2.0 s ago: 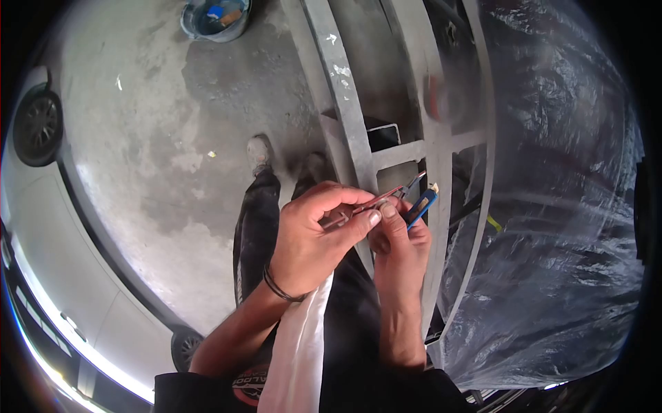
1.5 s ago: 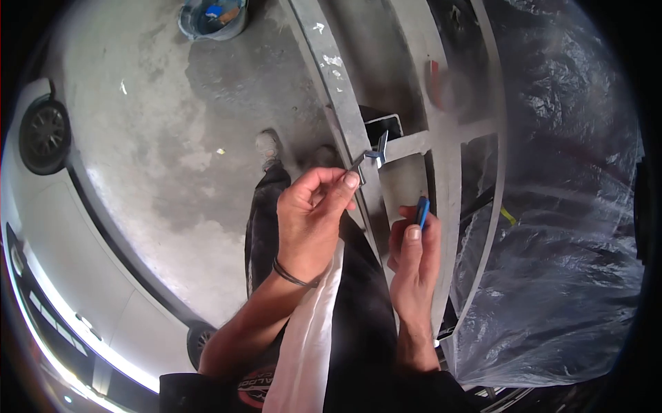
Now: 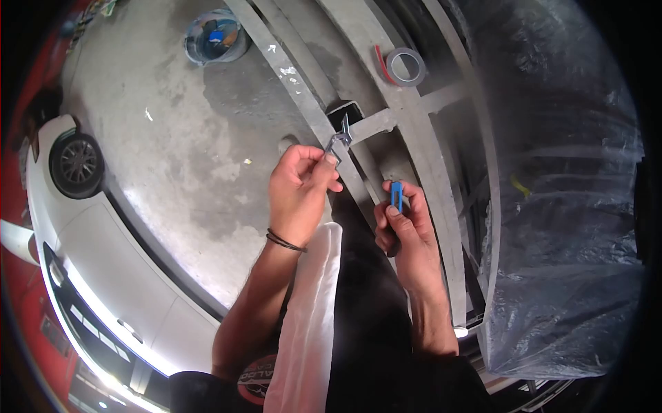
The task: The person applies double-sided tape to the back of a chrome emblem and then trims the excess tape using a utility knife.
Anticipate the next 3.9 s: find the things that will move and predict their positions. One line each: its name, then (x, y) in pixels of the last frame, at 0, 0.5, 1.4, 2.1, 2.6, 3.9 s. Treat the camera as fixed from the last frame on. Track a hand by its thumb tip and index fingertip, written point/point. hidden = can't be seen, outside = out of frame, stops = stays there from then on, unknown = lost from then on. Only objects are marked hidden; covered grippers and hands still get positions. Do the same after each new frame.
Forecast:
blue utility knife: (396, 203) (410, 231) (367, 191) (367, 187) (355, 179) (351, 177)
right hand: (389, 206)/(384, 184) (407, 206)/(398, 201) (366, 198)/(364, 167) (365, 198)/(364, 165) (362, 192)/(350, 156) (359, 192)/(346, 156)

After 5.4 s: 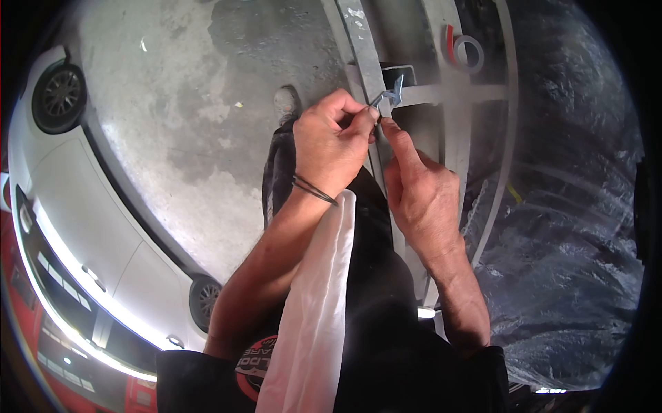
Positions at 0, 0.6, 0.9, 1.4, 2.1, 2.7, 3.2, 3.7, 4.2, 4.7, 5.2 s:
blue utility knife: hidden (404, 142) (415, 152) (405, 152) (396, 134) (394, 134) (388, 129) (383, 125) (409, 138) (409, 123) (409, 108)
right hand: (401, 167)/(389, 123) (404, 160)/(405, 121) (412, 165)/(410, 134) (411, 164)/(407, 121) (402, 155)/(395, 114) (404, 154)/(391, 112) (399, 161)/(387, 114) (396, 171)/(389, 129) (414, 160)/(412, 121) (438, 138)/(413, 109) (417, 117)/(389, 105)

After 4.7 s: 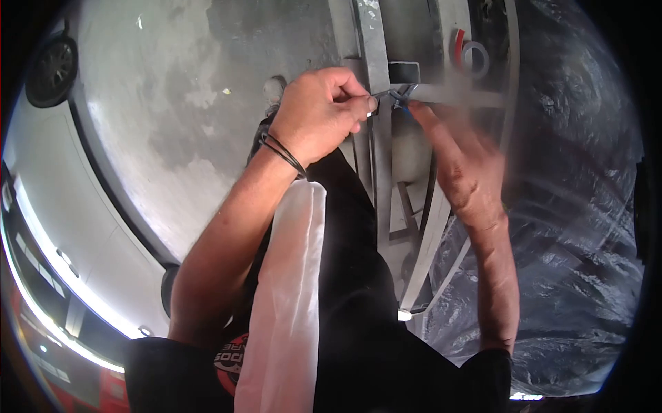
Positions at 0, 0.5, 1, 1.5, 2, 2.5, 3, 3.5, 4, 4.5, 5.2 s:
chrome lettering emblem: (378, 97) (377, 102) (375, 104) (376, 102) (380, 102) (379, 102) (378, 101) (420, 173) (429, 243) (376, 191) (371, 141)
blue utility knife: (410, 119) (412, 104) (413, 88) hidden hidden hidden hidden (478, 214) (462, 254) (457, 221) (454, 199)
left hand: (371, 101)/(363, 104) (374, 104)/(364, 107) (375, 104)/(366, 108) (373, 103)/(364, 107) (375, 103)/(367, 106) (375, 105)/(366, 107) (372, 105)/(364, 107) (411, 179)/(406, 172) (421, 248)/(417, 233) (374, 187)/(373, 181) (372, 141)/(368, 127)
right hand: (438, 137)/(417, 105) (419, 113)/(394, 97) (422, 109)/(394, 93) (418, 112)/(397, 92) (429, 120)/(405, 92) (424, 118)/(399, 93) (419, 120)/(402, 92) (450, 207)/(439, 183) (437, 253)/(426, 247) (446, 215)/(437, 208) (436, 192)/(433, 179)

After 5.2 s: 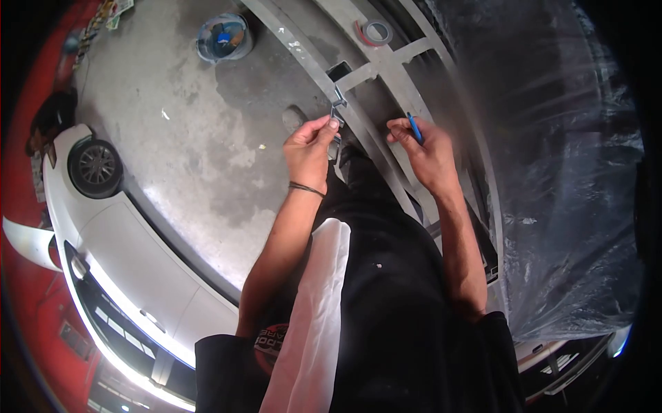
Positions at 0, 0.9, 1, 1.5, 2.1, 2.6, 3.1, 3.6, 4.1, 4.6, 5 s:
blue utility knife: (416, 131) (410, 129) (407, 135) (362, 121) (362, 125) (355, 125) stops
right hand: (395, 132)/(393, 126) (399, 136)/(401, 124) (402, 139)/(403, 126) (369, 137)/(368, 122) (367, 140)/(358, 113) (367, 139)/(349, 111) (367, 148)/(351, 120) (370, 141)/(356, 112) (362, 135)/(356, 113) (357, 134)/(351, 110) (356, 134)/(349, 112)

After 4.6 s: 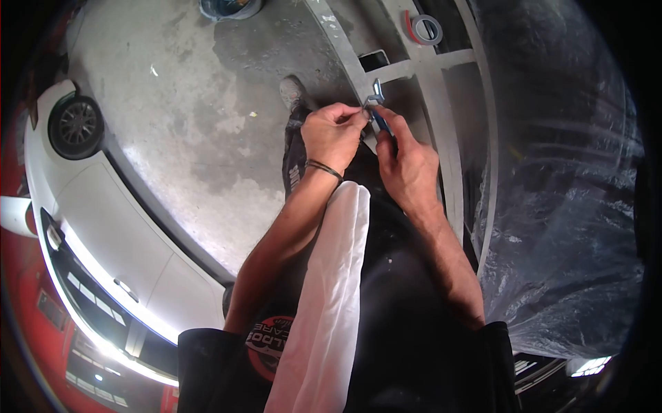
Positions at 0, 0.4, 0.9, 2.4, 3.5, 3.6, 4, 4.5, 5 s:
blue utility knife: (383, 125) (381, 125) (379, 125) (405, 142) (387, 134) (388, 135) (388, 135) (386, 136) (380, 136)
right hand: (383, 137)/(382, 110) (382, 138)/(379, 111) (387, 144)/(380, 112) (407, 157)/(408, 131) (386, 149)/(392, 121) (386, 148)/(393, 121) (385, 147)/(391, 121) (385, 148)/(389, 122) (382, 150)/(384, 121)

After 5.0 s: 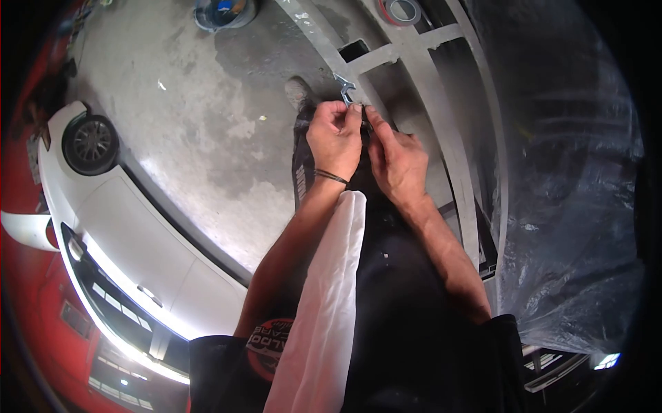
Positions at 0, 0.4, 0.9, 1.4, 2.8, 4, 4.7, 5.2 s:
chrome lettering emblem: (352, 103) (351, 103) (357, 108) (353, 103) (385, 168) (396, 224) (310, 111) (350, 109)
blue utility knife: (369, 126) (374, 129) (381, 133) (366, 127) (422, 174) (428, 202) (365, 126) (409, 127)
left hand: (355, 105)/(347, 107) (355, 104)/(348, 108) (353, 105)/(347, 107) (354, 103)/(346, 106) (380, 171)/(379, 164) (387, 226)/(396, 237) (305, 110)/(302, 109) (348, 112)/(346, 106)
right hand: (373, 140)/(371, 110) (371, 144)/(367, 114) (381, 145)/(381, 117) (369, 145)/(369, 113) (394, 177)/(395, 168) (411, 220)/(398, 225) (368, 131)/(363, 134) (408, 124)/(394, 121)

